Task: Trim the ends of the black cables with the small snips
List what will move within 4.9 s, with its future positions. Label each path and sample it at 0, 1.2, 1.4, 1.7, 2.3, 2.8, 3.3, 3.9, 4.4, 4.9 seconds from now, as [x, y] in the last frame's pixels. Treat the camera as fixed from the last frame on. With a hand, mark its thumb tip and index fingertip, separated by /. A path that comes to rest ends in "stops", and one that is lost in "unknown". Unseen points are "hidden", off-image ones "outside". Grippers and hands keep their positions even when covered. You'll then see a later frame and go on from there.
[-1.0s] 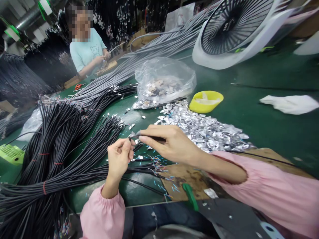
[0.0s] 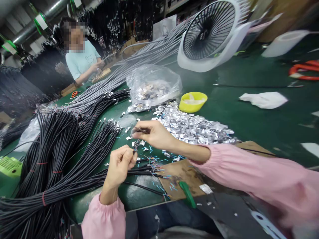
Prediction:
small black snips: [143, 130] [144, 133] [146, 142] [147, 142] [150, 145] [149, 147] [147, 140] [156, 130] [154, 141] [156, 142]
black cable: [134, 151] [125, 157] [125, 158] [123, 154] [125, 153] [125, 150] [130, 153] [128, 151] [127, 155] [125, 156]
left hand: [133, 146]/[134, 163] [132, 152]/[132, 156] [126, 151]/[131, 155] [122, 150]/[127, 155] [124, 151]/[128, 155] [125, 145]/[130, 162] [134, 149]/[139, 159] [131, 146]/[135, 158] [133, 149]/[138, 155] [131, 150]/[134, 152]
right hand: [131, 134]/[133, 139] [130, 146]/[138, 146] [128, 153]/[141, 154] [133, 142]/[127, 143] [132, 144]/[131, 152] [135, 145]/[129, 147] [129, 142]/[141, 147] [141, 125]/[151, 136] [138, 141]/[137, 144] [139, 143]/[138, 146]

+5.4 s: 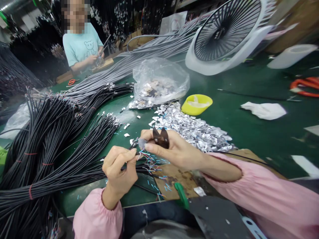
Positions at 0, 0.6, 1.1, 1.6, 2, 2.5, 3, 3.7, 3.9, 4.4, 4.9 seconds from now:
small black snips: [161, 139] [158, 136] [161, 141] [158, 148] [156, 139] [154, 145] [156, 146] [157, 143] [156, 141] [146, 142] [189, 104]
black cable: [131, 159] [126, 152] [127, 155] [126, 156] [126, 155] [119, 153] [122, 153] [125, 146] [124, 154] [132, 146] [127, 149]
left hand: [135, 151]/[138, 156] [134, 149]/[135, 150] [134, 149]/[138, 153] [132, 149]/[134, 153] [138, 151]/[138, 153] [124, 147]/[125, 154] [125, 147]/[127, 152] [128, 142]/[131, 155] [134, 149]/[134, 152] [135, 144]/[139, 158] [135, 145]/[135, 160]
right hand: [141, 145]/[142, 148] [139, 145]/[141, 148] [141, 141]/[141, 146] [141, 145]/[139, 147] [138, 144]/[141, 149] [138, 142]/[130, 145] [138, 142]/[132, 147] [140, 140]/[135, 143] [135, 143]/[142, 146] [139, 142]/[141, 146] [163, 113]/[163, 116]

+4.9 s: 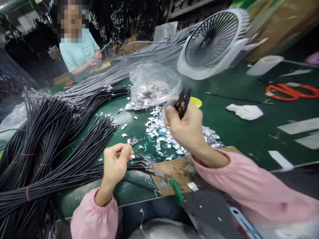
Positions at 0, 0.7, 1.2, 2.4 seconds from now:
small black snips: [182, 104] [155, 138] stops
left hand: [134, 142]/[134, 157] [132, 142]/[134, 152] [133, 143]/[135, 151] [133, 142]/[134, 149]
right hand: [159, 112]/[160, 115] [138, 137]/[138, 142] [140, 139]/[140, 145] [141, 139]/[137, 142]

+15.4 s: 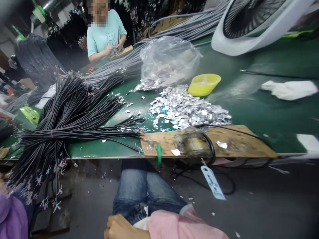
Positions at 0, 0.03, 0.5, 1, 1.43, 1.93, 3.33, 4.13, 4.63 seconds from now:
small black snips: hidden hidden hidden hidden hidden hidden [137, 93] [138, 102] [141, 102]
right hand: outside outside outside [161, 138]/[154, 141] [193, 78]/[191, 80] [192, 79]/[199, 80] [123, 94]/[128, 100] [126, 100]/[123, 103] [127, 100]/[125, 103]

